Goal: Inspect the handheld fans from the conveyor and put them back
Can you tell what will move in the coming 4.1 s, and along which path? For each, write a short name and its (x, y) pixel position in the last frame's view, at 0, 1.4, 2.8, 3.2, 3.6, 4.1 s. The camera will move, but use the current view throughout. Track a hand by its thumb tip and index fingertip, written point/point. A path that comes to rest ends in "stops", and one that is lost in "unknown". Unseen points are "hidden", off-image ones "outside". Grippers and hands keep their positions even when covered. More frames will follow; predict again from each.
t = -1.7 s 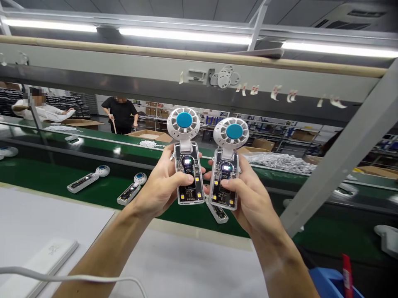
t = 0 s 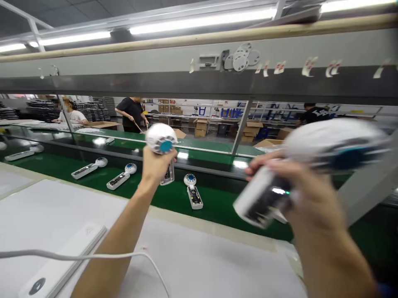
white handheld fan with blue hub: (164, 155) (108, 171) stops
white handheld fan with blue hub: (193, 192) (153, 141) (191, 135) (193, 133) (195, 138) (197, 140)
white handheld fan with blue hub: (280, 216) (195, 167) hidden (241, 149) (243, 152) (247, 151)
left hand: (178, 152)/(174, 151) (163, 141)/(162, 142) (198, 154)/(189, 125) (201, 153)/(186, 123) (206, 158)/(193, 128) (211, 161)/(198, 132)
right hand: (241, 164)/(245, 162) (189, 173)/(193, 173) unknown

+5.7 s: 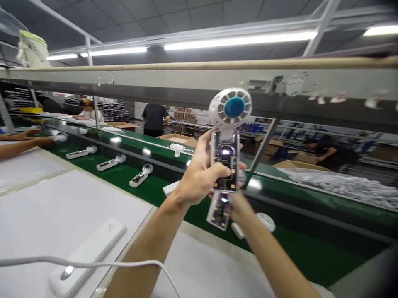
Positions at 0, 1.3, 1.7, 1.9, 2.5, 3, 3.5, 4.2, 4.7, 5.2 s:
white handheld fan with blue hub: (227, 141) (199, 131) (221, 149) (210, 173) (249, 195) (159, 178) stops
white handheld fan with blue hub: (173, 188) (173, 188) (173, 188) (173, 188) (173, 188) (173, 188) (203, 183) (269, 171) (255, 165) (257, 165)
white handheld fan with blue hub: (255, 225) hidden (296, 185) (327, 186) (347, 187) (337, 187) (356, 188) (390, 185) (378, 185) (369, 186)
left hand: (235, 169)/(221, 131) (216, 152)/(203, 126) (239, 158)/(218, 139) (236, 160)/(218, 158) (244, 188)/(231, 181) (215, 197)/(210, 189) unknown

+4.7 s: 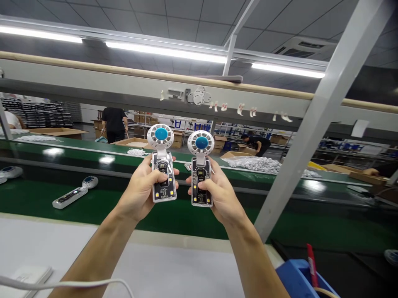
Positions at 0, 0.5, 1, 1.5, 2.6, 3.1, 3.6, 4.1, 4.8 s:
white handheld fan with blue hub: (162, 163) hidden hidden hidden hidden hidden (112, 166) (158, 201) (149, 199)
white handheld fan with blue hub: (201, 168) (197, 169) (201, 167) (202, 167) (208, 169) (229, 185) (205, 198) (197, 202) (188, 200)
left hand: (170, 174)/(167, 157) (176, 176)/(167, 156) (177, 180)/(170, 153) (177, 182)/(171, 152) (177, 187)/(173, 159) (172, 170)/(164, 173) (141, 161)/(135, 161) (163, 194)/(160, 190) (187, 206)/(188, 211)
right hand: (197, 181)/(201, 155) (192, 185)/(199, 153) (194, 184)/(202, 151) (198, 185)/(205, 150) (204, 184)/(207, 153) (210, 179)/(214, 172) unknown

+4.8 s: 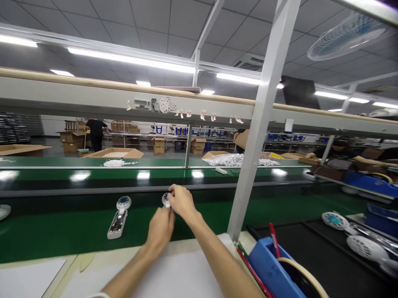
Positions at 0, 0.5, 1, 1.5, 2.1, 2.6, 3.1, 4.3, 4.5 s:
white handheld fan with blue hub: (167, 205) (55, 214) stops
left hand: (169, 211)/(171, 217) (194, 246)/(189, 255) (194, 248)/(188, 255) (195, 248)/(189, 256) (194, 247)/(188, 256) (193, 248)/(191, 257) (193, 251)/(189, 254) stops
right hand: (169, 196)/(167, 192) (122, 265)/(120, 263) (119, 268)/(120, 265) (118, 269)/(119, 264) (119, 270)/(120, 265) (124, 266)/(121, 263) (127, 261)/(119, 262) stops

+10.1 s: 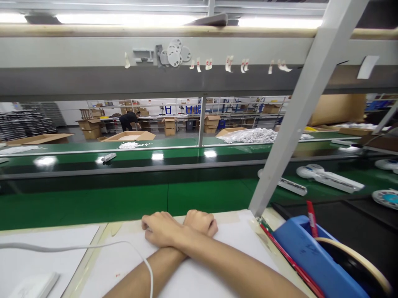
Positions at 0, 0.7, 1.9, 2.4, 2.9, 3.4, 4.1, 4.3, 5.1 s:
white handheld fan with blue hub: (284, 184) (284, 184) (284, 184) (284, 184) (284, 184) (284, 184) (207, 186) (203, 187) (141, 162)
left hand: (210, 225)/(206, 232) (209, 219)/(207, 227) (212, 221)/(208, 229) (212, 223)/(208, 231) (213, 223)/(209, 231) (212, 223)/(208, 231) (210, 217)/(205, 225) (203, 206)/(199, 216) (164, 165)/(154, 164)
right hand: (151, 234)/(144, 234) (151, 233)/(144, 234) (150, 234)/(144, 234) (151, 234)/(144, 234) (150, 234)/(144, 234) (150, 234)/(144, 234) (197, 187)/(195, 178) (201, 197)/(202, 185) (203, 177)/(204, 173)

